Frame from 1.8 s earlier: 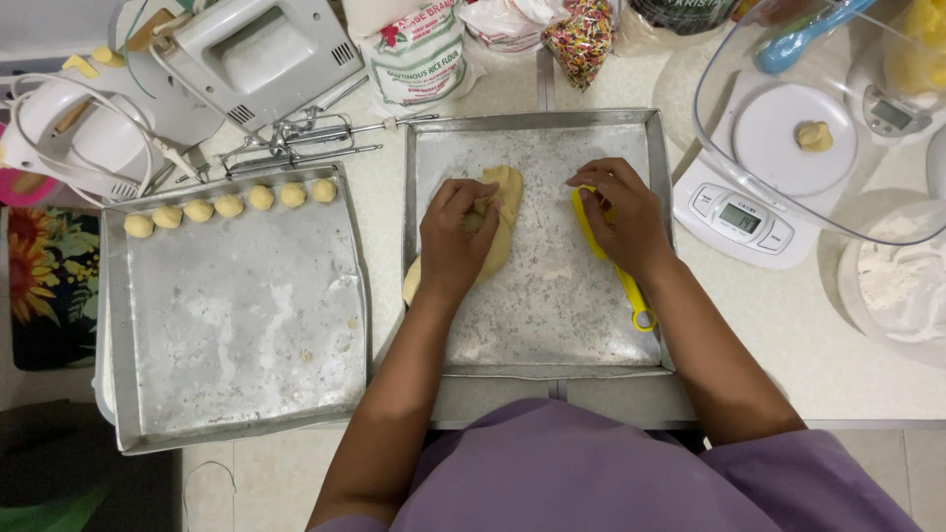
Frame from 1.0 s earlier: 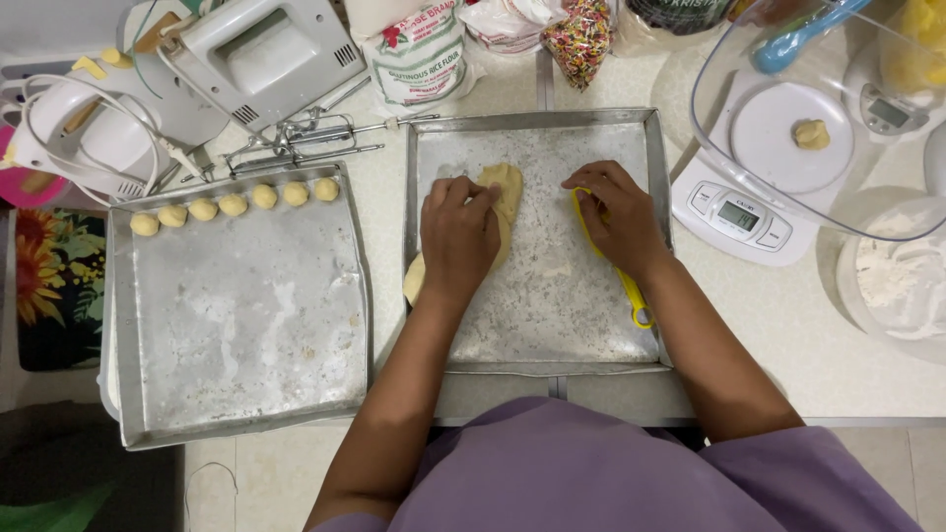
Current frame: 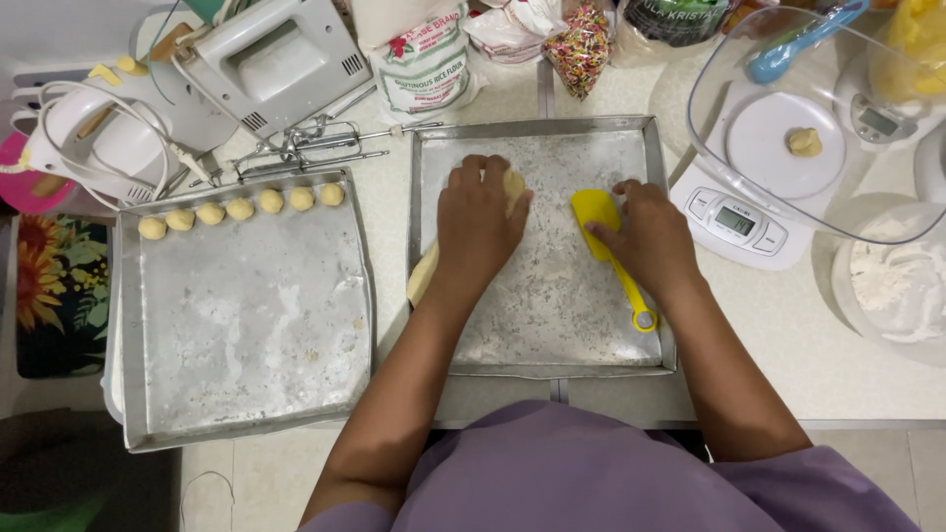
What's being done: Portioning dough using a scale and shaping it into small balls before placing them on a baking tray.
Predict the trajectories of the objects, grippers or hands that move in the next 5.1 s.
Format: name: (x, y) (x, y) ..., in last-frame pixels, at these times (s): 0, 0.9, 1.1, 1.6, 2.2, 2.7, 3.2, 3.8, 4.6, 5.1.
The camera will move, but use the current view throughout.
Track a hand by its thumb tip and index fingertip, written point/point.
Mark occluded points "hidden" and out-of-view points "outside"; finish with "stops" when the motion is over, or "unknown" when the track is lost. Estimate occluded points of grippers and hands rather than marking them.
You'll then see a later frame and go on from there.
yellow plastic spatula: (613, 257) (601, 229) (589, 239) (562, 234) (576, 264) (600, 276) (591, 261) stops
ragged dough scrap: hidden hidden hidden hidden hidden hidden (520, 194) (606, 188) (619, 190) (619, 190)
left hand: (524, 192)/(503, 166) (539, 218)/(537, 202) (536, 209)/(535, 195) (534, 209)/(534, 202) (522, 202)/(521, 196) (505, 187)/(517, 178) (504, 192)/(515, 182) (491, 181)/(503, 175) stops
right hand: (598, 224)/(616, 193) (580, 191)/(585, 169) (571, 191)/(570, 183) (542, 192)/(534, 186) (561, 223)/(553, 214) (581, 235)/(584, 220) (533, 190)/(531, 191) (620, 187)/(612, 182) (796, 98)/(794, 89) (794, 148)/(814, 123)

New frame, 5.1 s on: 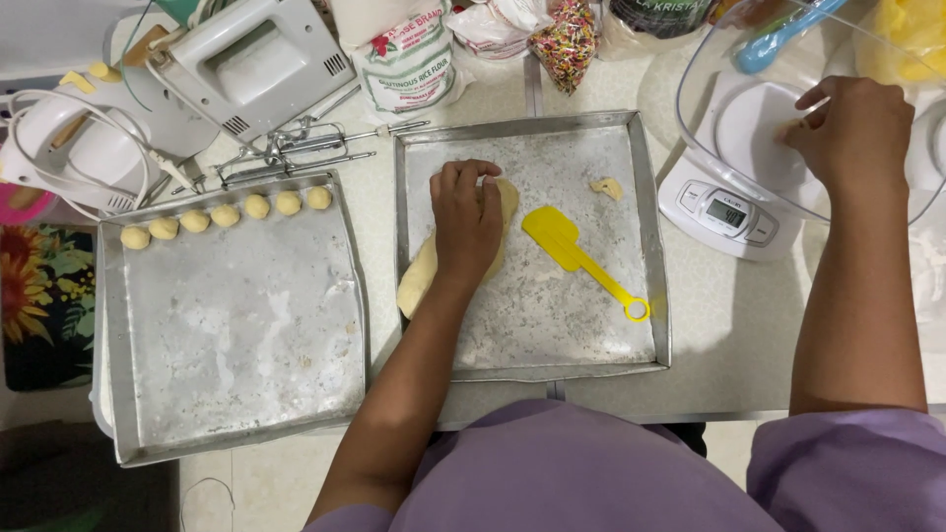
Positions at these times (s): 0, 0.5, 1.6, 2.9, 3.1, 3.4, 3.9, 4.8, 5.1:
small round dough portion: (791, 134) (791, 134) (791, 134) (543, 187) (548, 192) (539, 189) (540, 205) (530, 202) (522, 187)
left hand: (484, 181)/(497, 175) (484, 181)/(496, 182) (485, 181)/(497, 183) (537, 198)/(540, 157) (544, 204)/(550, 166) (533, 199)/(537, 165) (545, 211)/(548, 190) (530, 202)/(546, 201) (529, 196)/(531, 166)
right hand: (782, 139)/(801, 113) (666, 144)/(668, 119) (560, 197)/(554, 195) (537, 199)/(537, 173) (545, 196)/(544, 185) (546, 198)/(551, 165) (549, 195)/(542, 197) (621, 149)/(617, 163) (611, 177)/(612, 176)

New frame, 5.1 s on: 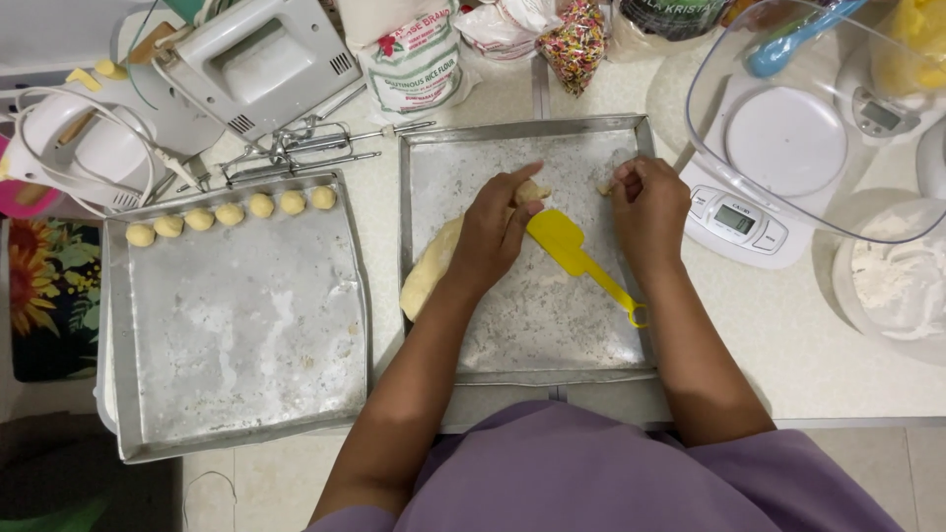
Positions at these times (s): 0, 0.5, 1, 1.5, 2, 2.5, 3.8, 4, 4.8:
large yellow dough log: (451, 253) (451, 253) (451, 253) (451, 253) (451, 253) (451, 253) (451, 253) (456, 255) (435, 231)
small round dough portion: (529, 192) (550, 192) (799, 136) (802, 140) (802, 140) (802, 140) (809, 127) (735, 105) (571, 199)
left hand: (536, 200)/(539, 169) (557, 216)/(542, 166) (543, 209)/(540, 175) (488, 182)/(514, 182) (487, 176)/(512, 181) (486, 177)/(511, 182) (540, 203)/(519, 163) (545, 228)/(513, 170) (487, 176)/(443, 137)
right hand: (619, 181)/(620, 180) (557, 198)/(561, 189) (803, 143)/(812, 145) (563, 188)/(565, 190) (568, 187)/(566, 188) (569, 186)/(567, 188) (790, 138)/(810, 119) (711, 121)/(715, 99) (559, 200)/(558, 186)

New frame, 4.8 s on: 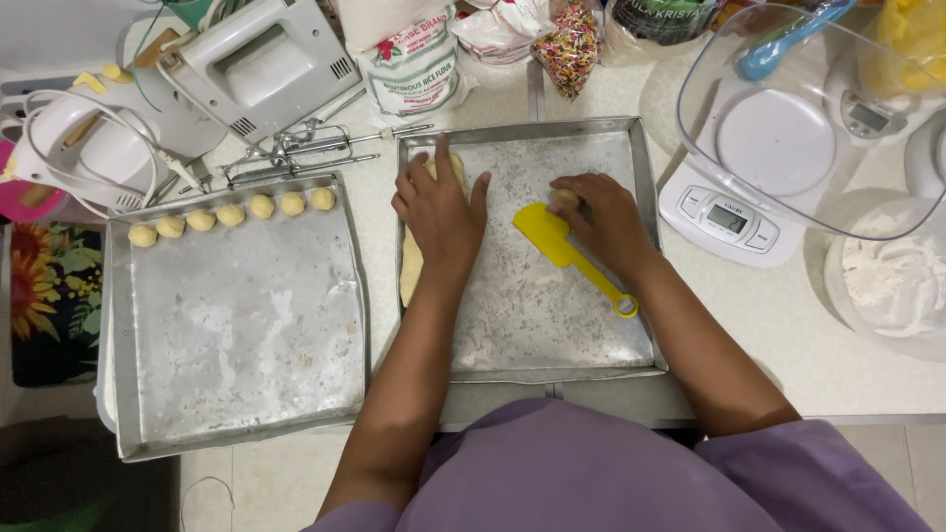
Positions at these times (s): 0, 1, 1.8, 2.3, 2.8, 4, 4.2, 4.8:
left hand: (483, 178)/(440, 139) (565, 213)/(549, 177) (553, 209)/(553, 200) (551, 205)/(549, 183) (542, 198)/(540, 194) (553, 208)/(558, 198) stops
right hand: (554, 201)/(552, 187) (565, 195)/(556, 185) (563, 200)/(570, 193) (552, 211)/(553, 179) (554, 215)/(556, 169) (562, 211)/(556, 200) (560, 207)/(553, 189) (574, 198)/(578, 190)

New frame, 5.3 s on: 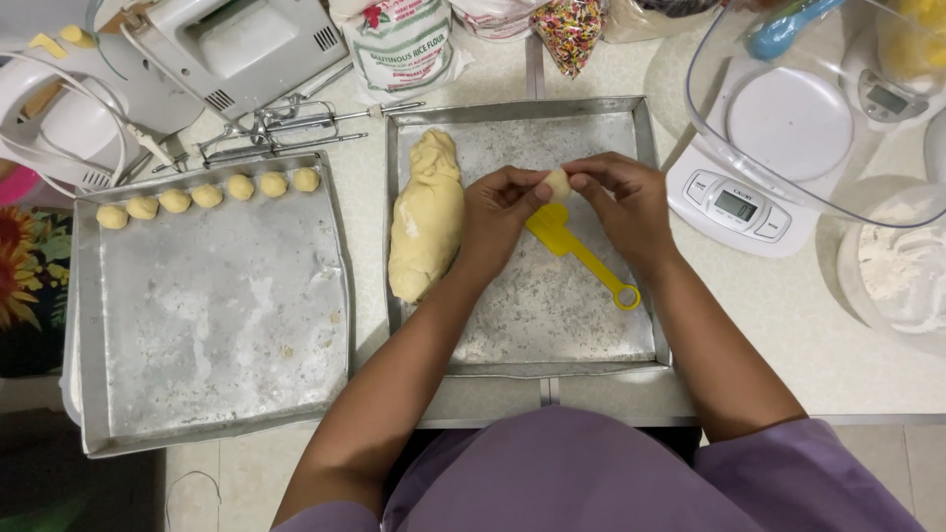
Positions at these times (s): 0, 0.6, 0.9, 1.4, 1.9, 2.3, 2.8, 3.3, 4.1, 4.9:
right hand: (570, 177)/(565, 168) (561, 185)/(555, 170) (549, 204)/(551, 173) (563, 182)/(561, 167) (553, 194)/(553, 167) (556, 195)/(555, 172) (555, 195)/(555, 174) (560, 185)/(559, 153) (570, 183)/(572, 172) (555, 196)/(550, 167)

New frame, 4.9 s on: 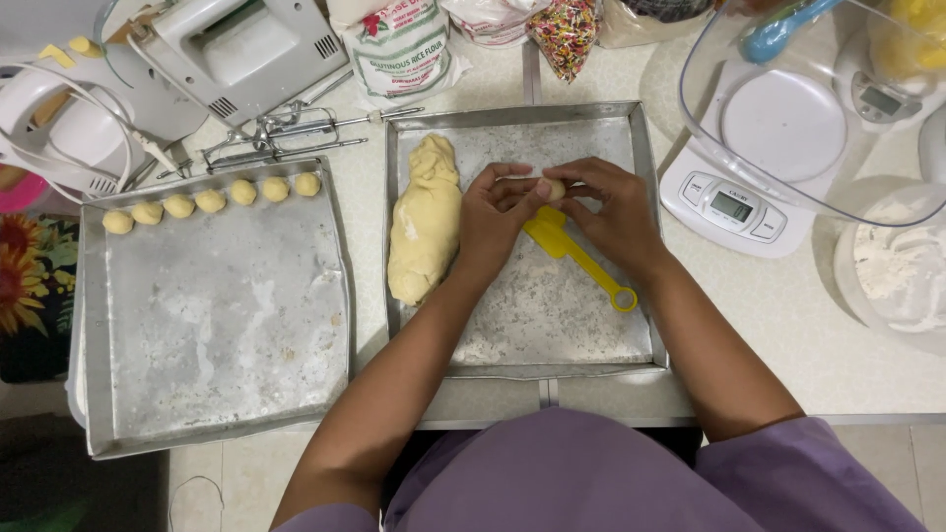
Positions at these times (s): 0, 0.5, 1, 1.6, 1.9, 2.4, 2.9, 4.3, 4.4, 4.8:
left hand: (551, 185)/(534, 173) (547, 181)/(546, 180) (548, 188)/(545, 180) (549, 184)/(546, 173) (553, 187)/(546, 187) (548, 179)/(549, 167) (555, 190)/(548, 165) (557, 184)/(548, 174) (551, 181)/(544, 169) (572, 199)/(556, 172)
right hand: (552, 197)/(546, 169) (559, 191)/(557, 169) (562, 179)/(561, 170) (560, 184)/(548, 163) (553, 197)/(546, 166) (550, 200)/(552, 164) (556, 184)/(557, 160) (548, 198)/(544, 168) (546, 197)/(547, 162) (562, 185)/(559, 169)

